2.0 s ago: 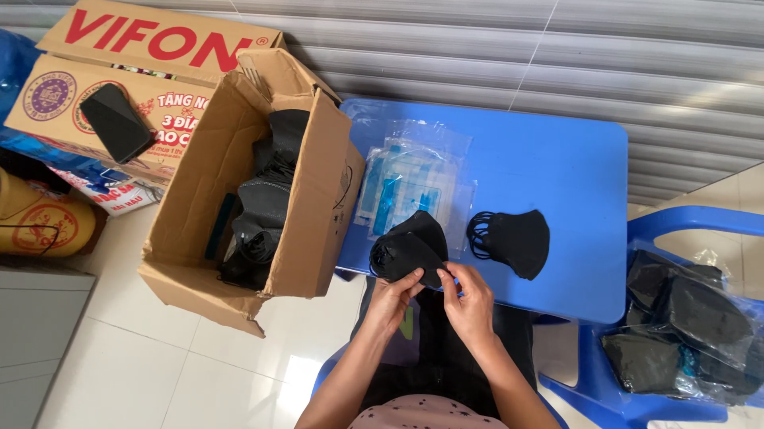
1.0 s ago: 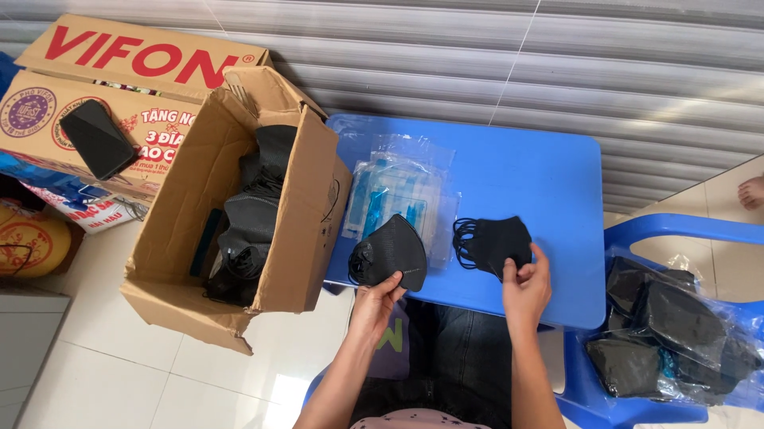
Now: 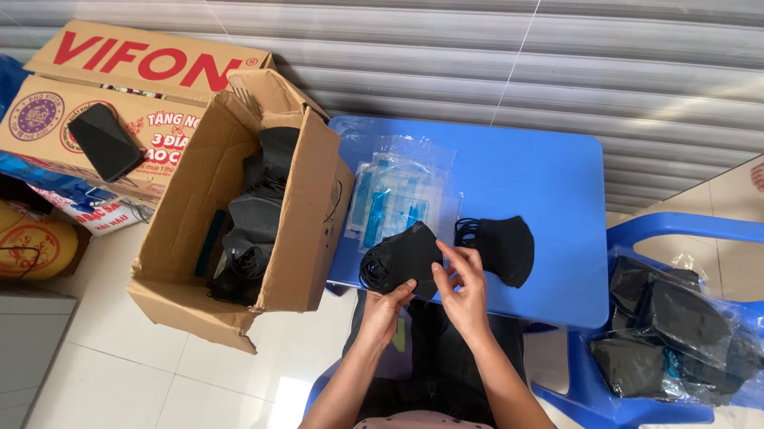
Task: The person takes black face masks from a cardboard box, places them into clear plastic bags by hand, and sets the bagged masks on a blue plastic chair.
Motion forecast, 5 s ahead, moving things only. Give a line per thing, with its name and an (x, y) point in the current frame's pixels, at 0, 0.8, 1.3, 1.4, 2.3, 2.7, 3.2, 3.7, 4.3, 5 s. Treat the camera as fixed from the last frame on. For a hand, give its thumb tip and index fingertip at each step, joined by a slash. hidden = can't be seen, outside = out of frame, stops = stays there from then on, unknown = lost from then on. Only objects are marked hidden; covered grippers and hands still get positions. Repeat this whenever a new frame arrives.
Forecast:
bunch of black face masks: (402, 260) (398, 251) (392, 255) (396, 256) (425, 258) (420, 263) (411, 260) (415, 262) (396, 257) (412, 258)
black face mask: hidden (396, 264) (498, 241) (500, 243) (504, 247) (504, 247) (504, 247) (504, 247) hidden hidden
black face mask: hidden hidden hidden hidden hidden hidden (416, 262) (418, 266) (503, 242) (503, 244)
left hand: (416, 283)/(400, 261) (409, 276)/(400, 261) (402, 272)/(393, 259) (404, 274)/(397, 263) (431, 281)/(422, 265) (432, 286)/(419, 267) (427, 279)/(416, 264) (433, 291)/(420, 271) (412, 279)/(399, 262) (422, 281)/(412, 264)
right hand: (437, 265)/(438, 242) (427, 277)/(424, 271) (513, 258)/(523, 251) (516, 261)/(529, 251) (446, 280)/(465, 248) (449, 282)/(464, 250) (445, 284)/(446, 260) (448, 284)/(447, 278) (519, 266)/(527, 259) (516, 269)/(534, 251)

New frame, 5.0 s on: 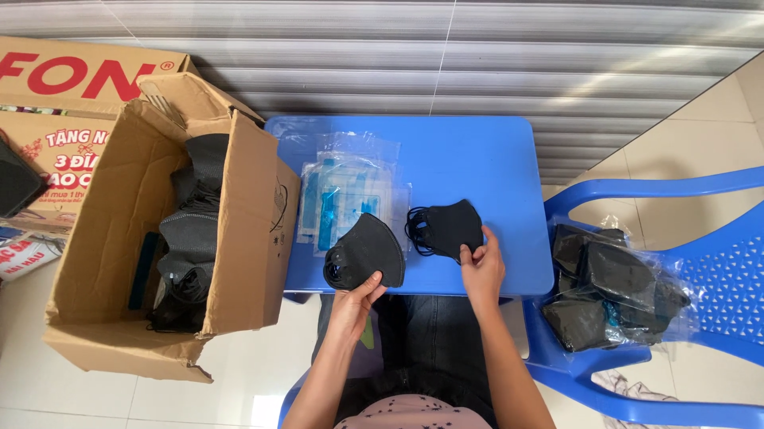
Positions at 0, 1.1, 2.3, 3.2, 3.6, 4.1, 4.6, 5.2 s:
bunch of black face masks: (366, 254) (371, 260) (347, 254) (369, 254) (375, 260) (365, 257) (369, 252) (358, 254)
black face mask: hidden hidden hidden hidden hidden (366, 261) (373, 268) (452, 228)
left hand: (379, 275)/(368, 260) (391, 276)/(377, 261) (363, 272)/(351, 261) (380, 273)/(369, 257) (389, 280)/(375, 261) (382, 276)/(373, 263) (381, 279)/(375, 268) (369, 275)/(364, 266)
right hand: (467, 249)/(482, 230) (407, 263)/(404, 243) (472, 247)/(475, 245) (462, 252)/(471, 236) (416, 258)/(414, 236) (396, 281)/(392, 259) (412, 273)/(406, 266) (473, 245)/(484, 232)

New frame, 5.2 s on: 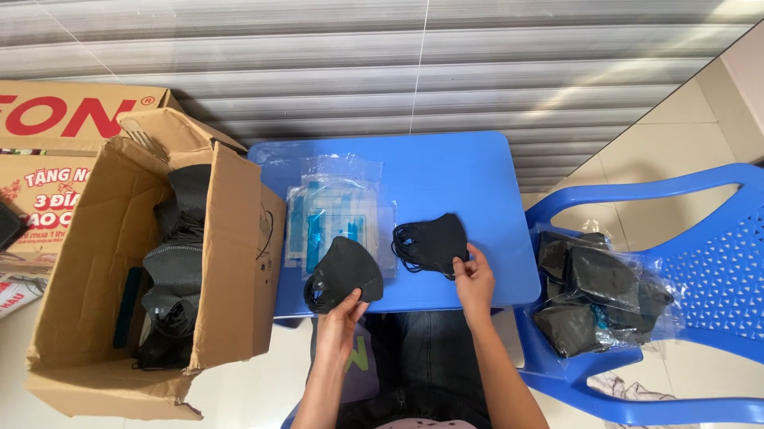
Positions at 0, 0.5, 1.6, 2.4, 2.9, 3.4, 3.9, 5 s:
bunch of black face masks: (345, 274) (357, 278) (367, 321) (373, 321) (366, 306) (376, 314) (386, 330) (369, 321)
black face mask: (436, 242) (434, 244) (436, 270) (436, 270) hidden hidden hidden hidden
black face mask: hidden hidden hidden hidden (437, 248) (434, 250) (435, 278) hidden
left hand: (357, 295)/(352, 285) (369, 298)/(363, 286) (386, 328)/(371, 310) (394, 340)/(375, 316) (384, 327)/(368, 312) (394, 332)/(378, 316) (402, 342)/(386, 325) (388, 336)/(375, 325)
right hand: (458, 258)/(467, 245) (454, 259)/(468, 240) (398, 342)/(405, 313) (410, 334)/(412, 321) (457, 256)/(461, 250) (452, 261)/(464, 240) (408, 321)/(412, 297) (435, 285)/(438, 287)

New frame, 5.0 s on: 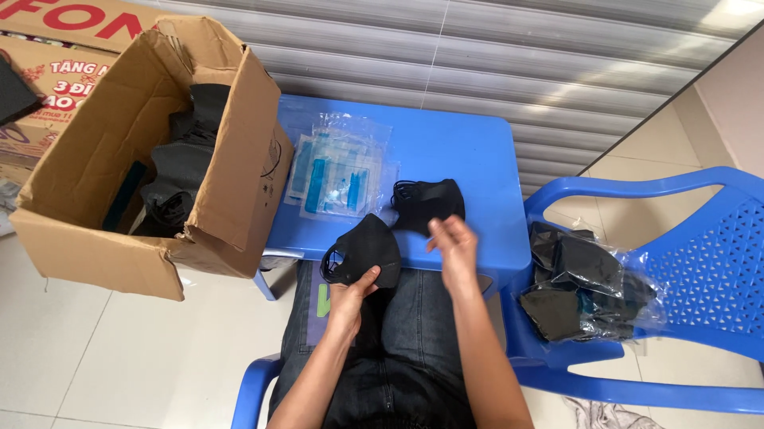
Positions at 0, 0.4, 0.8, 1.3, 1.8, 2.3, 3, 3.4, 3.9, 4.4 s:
bunch of black face masks: (364, 253) (363, 251) (365, 252) (383, 258) (388, 267) (364, 254) (364, 253) (364, 252) (378, 257) (385, 268)
black face mask: hidden hidden hidden hidden hidden (372, 251) (432, 202) stops
left hand: (381, 267)/(369, 259) (380, 266)/(369, 259) (381, 264)/(373, 259) (392, 280)/(386, 271) (395, 283)/(390, 274) (374, 267)/(369, 262) (375, 266)/(369, 261) (373, 262)/(368, 261) (391, 271)/(384, 267) (391, 285)/(386, 273)
right hand: (433, 224)/(436, 225) (447, 218)/(458, 210) (443, 217)/(460, 204) (402, 256)/(412, 230) (414, 250)/(414, 239) (403, 251)/(401, 248) (450, 220)/(460, 211) (451, 222)/(463, 210) (395, 258)/(403, 235) (409, 252)/(411, 232)

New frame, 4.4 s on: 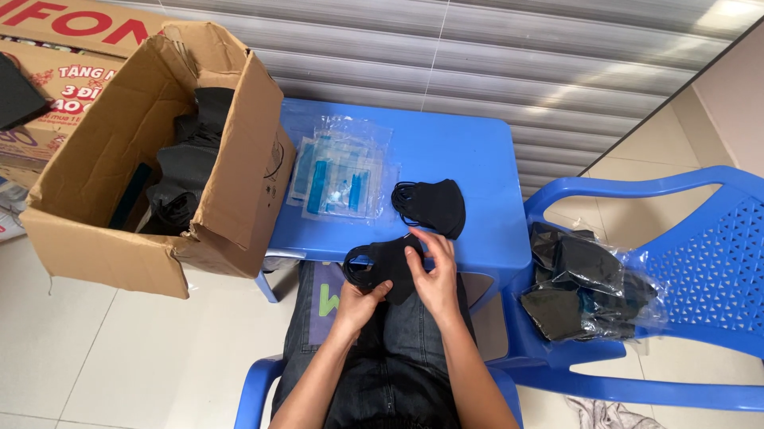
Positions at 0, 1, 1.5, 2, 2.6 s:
bunch of black face masks: (384, 266) (355, 250) (358, 251) (363, 251) (379, 259)
left hand: (390, 283)/(386, 272) (367, 266)/(360, 259) (371, 264)/(363, 257) (375, 266)/(370, 264) (388, 275)/(383, 265)
right hand: (407, 249)/(409, 229) (438, 218)/(443, 214) (447, 218)/(459, 207) (434, 228)/(443, 213) (405, 252)/(408, 230)

